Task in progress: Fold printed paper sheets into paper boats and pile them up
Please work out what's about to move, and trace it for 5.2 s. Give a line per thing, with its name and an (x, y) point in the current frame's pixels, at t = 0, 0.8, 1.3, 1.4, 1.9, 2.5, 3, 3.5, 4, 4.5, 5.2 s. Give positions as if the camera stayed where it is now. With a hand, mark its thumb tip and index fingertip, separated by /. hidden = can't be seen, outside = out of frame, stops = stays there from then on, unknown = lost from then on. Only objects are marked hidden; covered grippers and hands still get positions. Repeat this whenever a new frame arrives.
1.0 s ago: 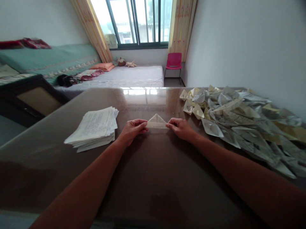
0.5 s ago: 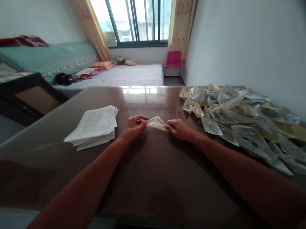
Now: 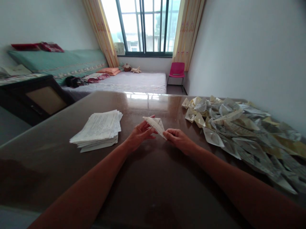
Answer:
printed paper folded into a boat: (156, 125) (159, 135) (163, 139) stops
left hand: (154, 129)/(155, 117) (158, 134)/(161, 130) (154, 138)/(158, 136) (154, 139)/(159, 138) (157, 139)/(161, 135) (158, 140)/(161, 141) (161, 146)/(166, 143) (155, 144)/(163, 144) (154, 145)/(164, 145) (154, 147)/(166, 147) (160, 145)/(163, 140)
right hand: (162, 132)/(166, 140) (161, 141)/(159, 126) (169, 138)/(165, 135) (170, 139)/(167, 137) (170, 137)/(167, 133) (174, 141)/(168, 139) (172, 140)/(168, 139) (173, 136)/(162, 133) (173, 140)/(164, 142) (170, 138)/(162, 134) (174, 142)/(173, 140)

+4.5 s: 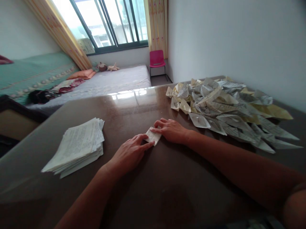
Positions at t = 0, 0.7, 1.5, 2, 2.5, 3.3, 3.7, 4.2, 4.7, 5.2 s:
left hand: (143, 149)/(155, 144) (149, 144)/(152, 137) (147, 142)/(147, 141) (145, 134)/(146, 134) (147, 136)/(149, 130) (145, 142)/(154, 134) (147, 138)/(150, 135) (146, 134)/(144, 134) (146, 136)/(148, 133) (147, 136)/(150, 136)
right hand: (159, 134)/(150, 131) (163, 138)/(161, 136) (157, 136)/(154, 138) (155, 131)/(154, 129) (154, 132)/(153, 132) (164, 140)/(161, 139) (154, 135)/(157, 131) (151, 129)/(153, 123) (154, 134)/(153, 133) (159, 135)/(157, 135)

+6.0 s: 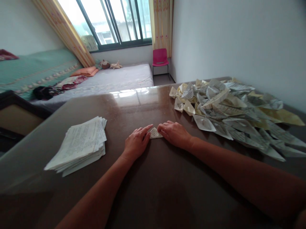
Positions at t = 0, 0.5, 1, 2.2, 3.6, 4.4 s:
printed paper folded into a boat: (155, 134) (154, 133) (155, 134) (151, 135) (153, 140) (152, 141)
left hand: (150, 134)/(152, 126) (150, 139)/(155, 135) (142, 146)/(150, 136) (149, 136)/(150, 125) (148, 140)/(148, 139) (148, 153)/(154, 142)
right hand: (160, 132)/(160, 133) (161, 139)/(157, 136) (166, 146)/(166, 147) (153, 132)/(147, 129) (158, 139)/(156, 136) (156, 146)/(154, 142)

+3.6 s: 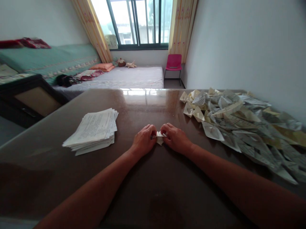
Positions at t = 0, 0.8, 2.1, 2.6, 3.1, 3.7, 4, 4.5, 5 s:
left hand: (155, 137)/(155, 136) (154, 148)/(160, 140) unknown
right hand: (165, 138)/(163, 135) (162, 144)/(161, 140) (160, 142)/(155, 135) (160, 142)/(153, 136) (161, 143)/(155, 134) (162, 140)/(157, 134) (161, 137)/(161, 140) (161, 135)/(161, 140) (162, 132)/(162, 137)

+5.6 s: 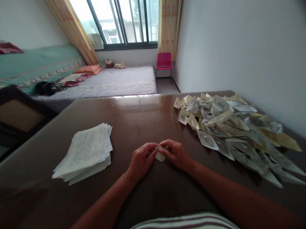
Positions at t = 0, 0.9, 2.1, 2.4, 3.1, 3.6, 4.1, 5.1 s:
printed paper folded into a boat: (161, 155) (157, 152) (157, 143) (159, 143) (159, 145) (159, 146) (157, 149) (157, 153)
left hand: (157, 150)/(159, 147) (153, 148)/(154, 148) (153, 152)/(158, 146) (151, 146)/(148, 150) (155, 150)/(149, 151) (152, 149)/(148, 151) (152, 151)/(147, 153) (154, 155)/(154, 159)
right hand: (160, 151)/(159, 149) (159, 151)/(160, 147) (168, 141)/(167, 142) (170, 137)/(170, 140) (162, 147)/(163, 144) (165, 145)/(161, 137) (164, 148)/(168, 148) (161, 156)/(160, 150)

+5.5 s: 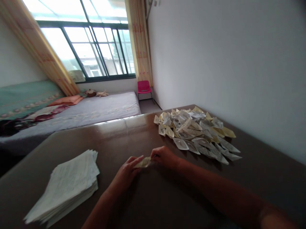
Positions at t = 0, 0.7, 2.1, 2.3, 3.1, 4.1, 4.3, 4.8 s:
printed paper folded into a boat: (144, 162) (180, 125) (198, 113) hidden hidden hidden hidden hidden
flat printed paper sheet: (66, 181) (66, 181) (66, 181) (66, 181) (66, 181) (61, 181) (65, 182) (78, 176)
left hand: (140, 167)/(145, 156) (78, 200)/(82, 183) unknown
right hand: (153, 158)/(153, 158) (182, 131)/(176, 122) (200, 118)/(198, 118) (190, 136)/(190, 137) (172, 147)/(172, 142) (83, 187)/(79, 189) (84, 181)/(88, 186) (98, 172)/(105, 170)

